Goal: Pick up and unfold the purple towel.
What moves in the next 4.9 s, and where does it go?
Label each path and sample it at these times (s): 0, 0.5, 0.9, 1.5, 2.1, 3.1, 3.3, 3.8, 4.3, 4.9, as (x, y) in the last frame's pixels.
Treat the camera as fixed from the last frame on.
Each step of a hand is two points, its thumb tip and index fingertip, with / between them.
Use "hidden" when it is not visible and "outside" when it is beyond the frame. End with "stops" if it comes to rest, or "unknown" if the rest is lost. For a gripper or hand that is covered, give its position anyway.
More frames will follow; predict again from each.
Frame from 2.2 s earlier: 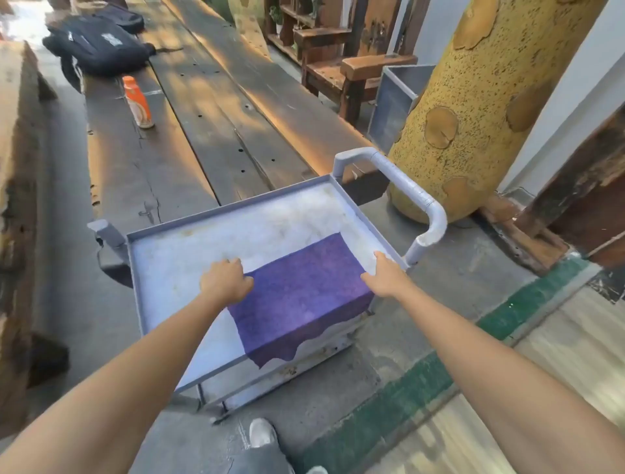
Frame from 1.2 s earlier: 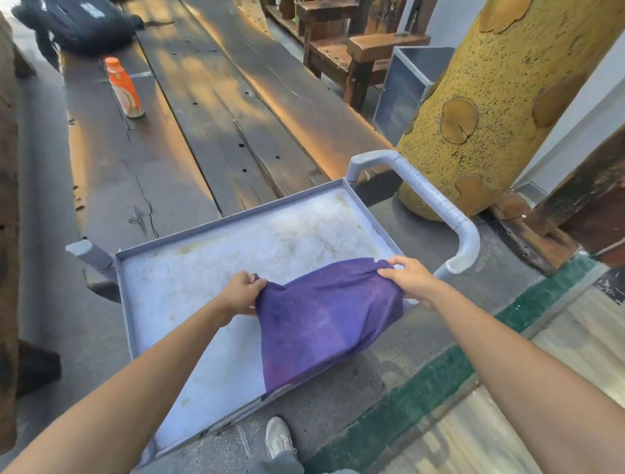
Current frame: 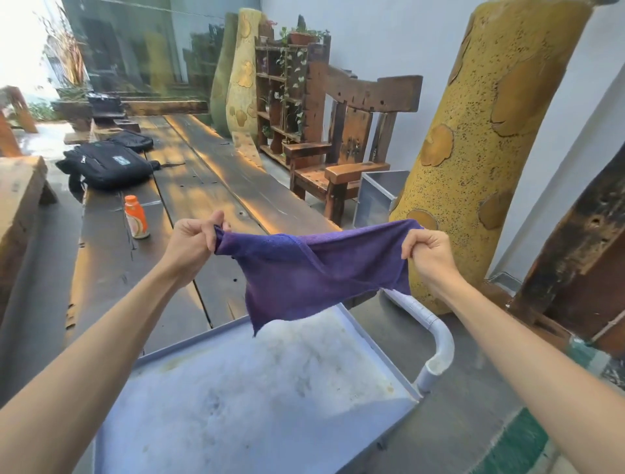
purple towel: (312, 271) (344, 254) (391, 270) (397, 284) (432, 259) (441, 240) (440, 243) (445, 256) (458, 250) (447, 281)
left hand: (222, 226)/(217, 251) (226, 259)/(246, 243) (319, 294)/(323, 293) (357, 289)/(348, 288) (369, 241)/(361, 248) (360, 220)/(347, 216) (352, 229)/(343, 216) (347, 256)/(335, 248) (347, 269)/(347, 262) (417, 257)/(400, 265)
right hand: (418, 260)/(402, 258) (411, 195)/(406, 164) (388, 194)/(377, 181) (467, 221)/(451, 214) (510, 212)/(497, 214) (539, 209)/(540, 183) (544, 207)/(531, 184) (535, 203)/(532, 193) (536, 192)/(534, 182) (507, 225)/(498, 216)

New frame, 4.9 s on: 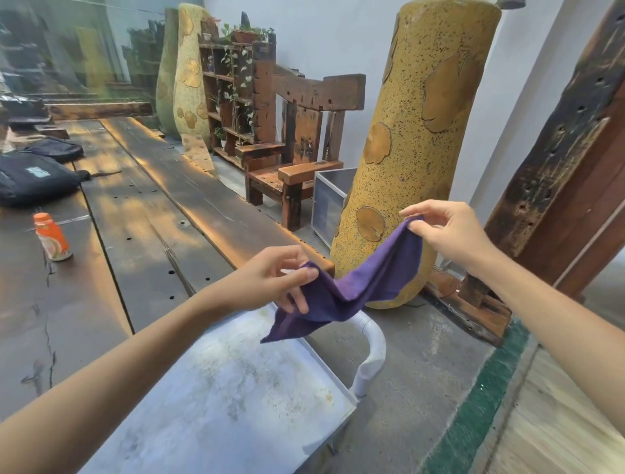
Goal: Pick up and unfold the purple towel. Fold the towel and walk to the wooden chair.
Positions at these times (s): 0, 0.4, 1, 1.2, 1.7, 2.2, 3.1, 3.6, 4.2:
purple towel: (347, 291) (328, 328) (328, 341) (315, 323) (338, 253) (340, 254) (349, 226) (399, 244) (445, 294)
left hand: (315, 269)/(302, 278) (343, 247)/(332, 263) (315, 287)/(320, 281) (275, 246)/(278, 246) (217, 196)/(231, 188) (231, 199)/(234, 189) (236, 163)/(242, 173) (295, 178)/(307, 184) (436, 234)/(439, 243)
right hand: (411, 226)/(399, 218) (333, 270)/(348, 273) (334, 290)/(334, 290) (365, 278)/(367, 274) (450, 243)/(452, 229) (440, 263)/(433, 247) (471, 210)/(475, 220) (525, 218)/(522, 227) (478, 231)/(478, 238)

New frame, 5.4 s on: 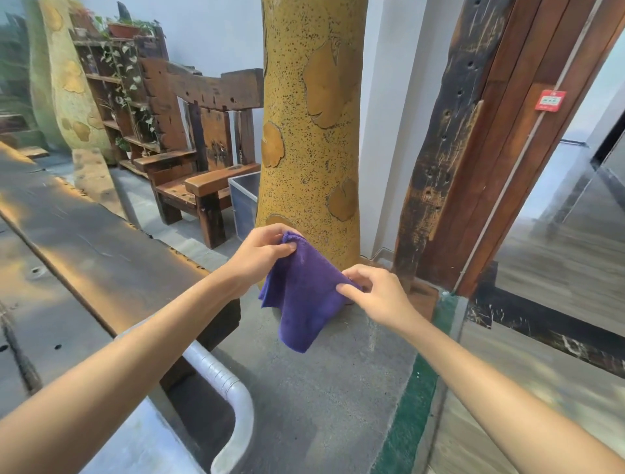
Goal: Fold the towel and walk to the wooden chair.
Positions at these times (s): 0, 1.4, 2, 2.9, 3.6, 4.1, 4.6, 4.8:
purple towel: (305, 291) (257, 207) (212, 187) (165, 149) (144, 126) (140, 104) (149, 78) (155, 66)
left hand: (292, 243)/(301, 243) (233, 199)/(236, 199) (189, 181)/(192, 179) (147, 143)/(149, 143) (129, 119)/(130, 120) (128, 95)/(128, 94) (138, 68)/(140, 68) (146, 58)/(147, 57)
right hand: (339, 287)/(337, 282) (280, 203)/(279, 201) (228, 180)/(230, 179) (178, 144)/(177, 141) (157, 122)/(155, 123) (150, 97)/(148, 96) (159, 74)/(156, 72) (163, 64)/(160, 61)

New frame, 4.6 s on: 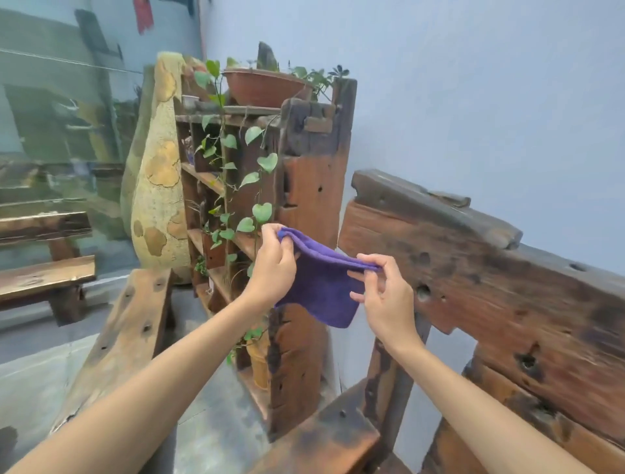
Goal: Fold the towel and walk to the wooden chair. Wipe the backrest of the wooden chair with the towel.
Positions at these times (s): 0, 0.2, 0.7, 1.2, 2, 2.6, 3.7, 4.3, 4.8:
purple towel: (322, 280) (352, 220) (379, 175) (372, 190) (412, 205) (457, 224) (514, 256) (563, 278) (602, 292)
left hand: (287, 232)/(292, 232) (321, 185)/(327, 181) (368, 138)/(370, 137) (383, 154)/(393, 173) (431, 178)/(435, 190) (485, 203)/(484, 205) (495, 286)/(544, 230) (549, 314)/(598, 236) (591, 330)/outside
right hand: (373, 266)/(363, 256) (388, 212)/(380, 200) (405, 156)/(402, 146) (376, 164)/(379, 165) (417, 184)/(417, 185) (463, 204)/(473, 209) (489, 278)/(521, 230) (539, 302)/(571, 244) (577, 317)/(622, 260)

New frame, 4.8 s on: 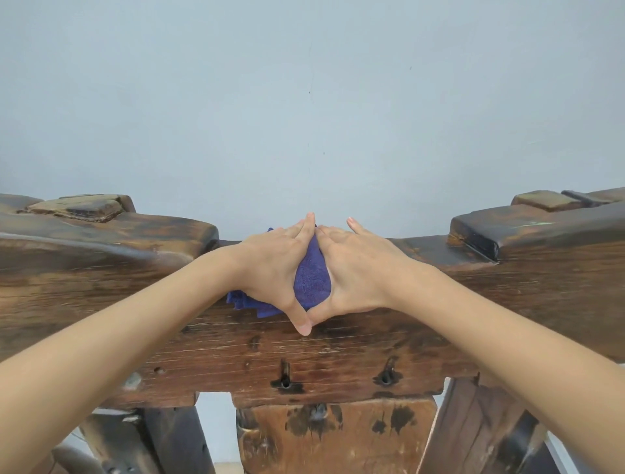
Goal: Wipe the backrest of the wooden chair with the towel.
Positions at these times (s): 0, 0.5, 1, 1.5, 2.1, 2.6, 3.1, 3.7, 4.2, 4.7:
purple towel: (310, 275) (366, 273) (409, 272) (415, 269) (446, 238) (464, 259) (496, 256) (554, 235) (614, 224) outside
left hand: (318, 331)/(314, 209) (382, 327)/(368, 209) (425, 326)/(416, 223) (447, 224)/(439, 220) (438, 182)/(445, 180) (479, 244)/(490, 219) (531, 289)/(528, 205) (592, 274)/(574, 203) outside/(615, 206) outside
right hand: (302, 324)/(310, 226) (365, 318)/(371, 229) (411, 317)/(431, 256) (506, 260)/(508, 283) (544, 199)/(538, 210) (476, 206)/(462, 188) (469, 207)/(462, 192) (551, 186)/(523, 174) (616, 174)/(579, 167) outside

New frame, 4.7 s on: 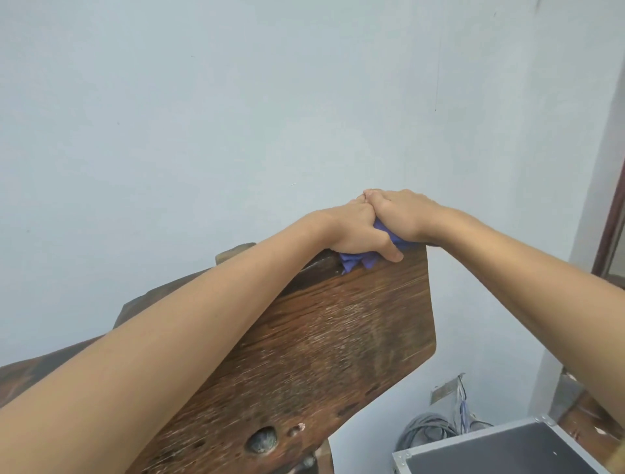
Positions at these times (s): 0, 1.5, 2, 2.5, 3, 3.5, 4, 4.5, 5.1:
purple towel: (383, 239) (261, 197) (364, 207) (368, 245) (358, 261) (285, 282) (215, 319) (157, 353) (59, 399)
left hand: (399, 255)/(376, 253) (217, 83)/(240, 115) (326, 125)/(317, 161) (315, 168)/(310, 197) (398, 244)/(341, 221) (300, 326)/(258, 240) (211, 385)/(189, 270) (140, 441)/(126, 301) outside/(26, 341)
right hand: (370, 192)/(358, 207) (441, 137)/(391, 43) (436, 109)/(444, 106) (357, 195)/(357, 190) (337, 216)/(327, 218) (258, 239)/(260, 234) (182, 273)/(189, 259) (112, 303)/(139, 291) (17, 349)/(78, 336)

